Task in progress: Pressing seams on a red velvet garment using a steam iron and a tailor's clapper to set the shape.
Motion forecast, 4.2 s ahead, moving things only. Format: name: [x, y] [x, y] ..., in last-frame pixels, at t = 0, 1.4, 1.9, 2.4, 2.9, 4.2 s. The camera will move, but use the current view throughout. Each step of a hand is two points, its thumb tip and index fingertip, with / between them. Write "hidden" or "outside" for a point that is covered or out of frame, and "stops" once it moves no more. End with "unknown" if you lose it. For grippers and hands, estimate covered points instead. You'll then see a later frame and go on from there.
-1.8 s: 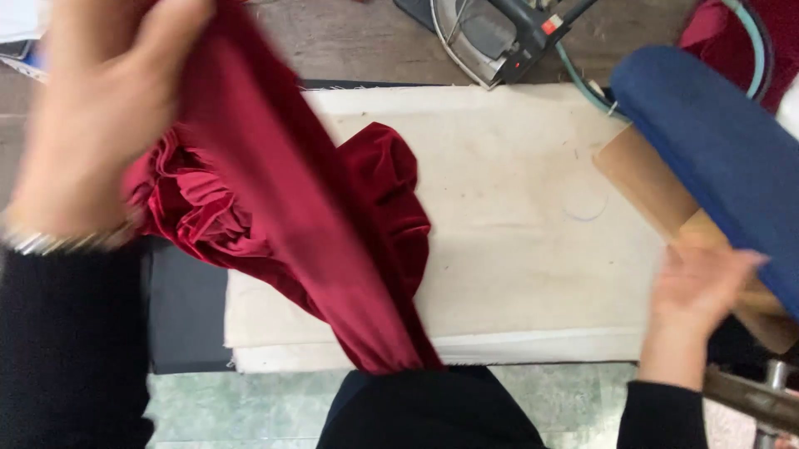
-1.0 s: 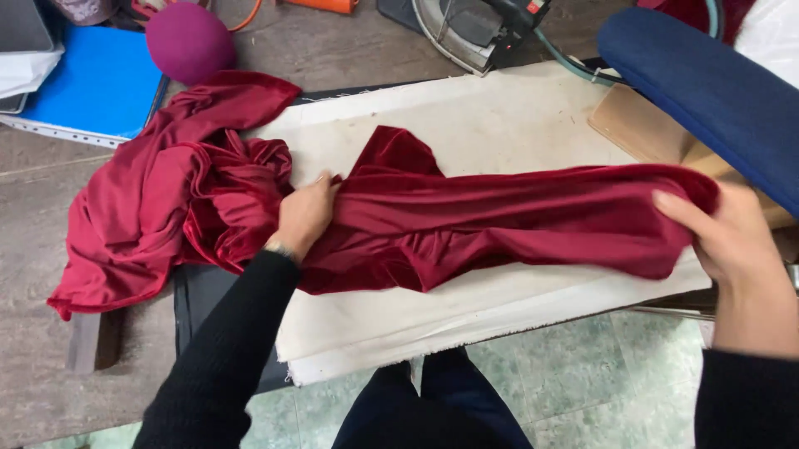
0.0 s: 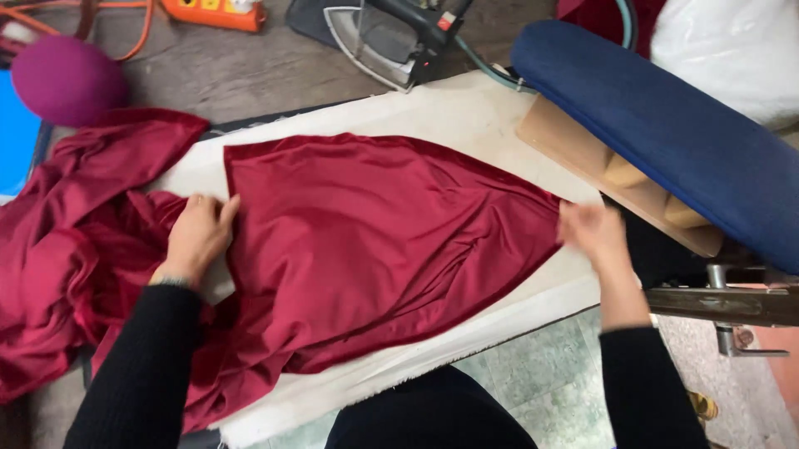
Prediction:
red velvet garment: [287, 262] [278, 285] [292, 281] [252, 282] [224, 287] [241, 281]
left hand: [242, 199]/[221, 214] [154, 316]/[129, 293] [224, 214]/[210, 194] [149, 251]/[138, 262] [63, 254]/[48, 262] [231, 223]/[213, 223]
right hand: [553, 207]/[557, 217] [522, 290]/[530, 285] [531, 206]/[542, 210] [509, 194]/[519, 195] [448, 171]/[448, 171] [440, 188]/[449, 186]

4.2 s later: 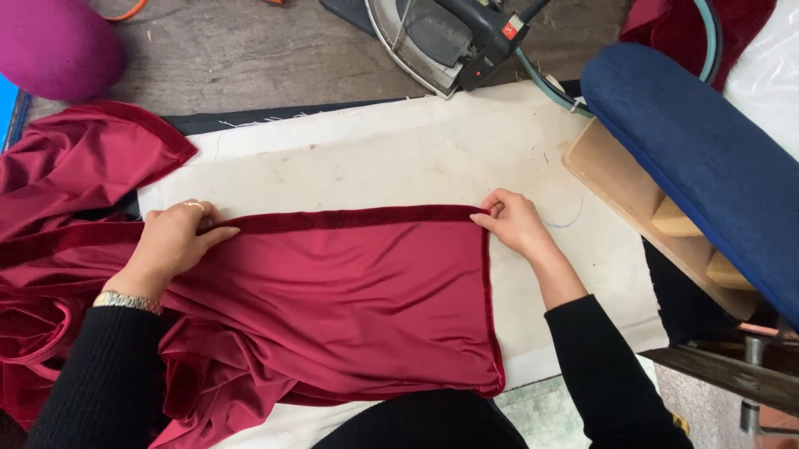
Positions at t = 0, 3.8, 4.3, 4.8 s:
red velvet garment: [243, 299] [112, 315] [244, 279] [243, 294]
left hand: [236, 231]/[215, 228] [14, 442]/[25, 431] [259, 207]/[248, 188] [268, 207]/[254, 189]
right hand: [473, 217]/[483, 216] [389, 189]/[384, 191] [446, 198]/[452, 182] [455, 204]/[459, 195]

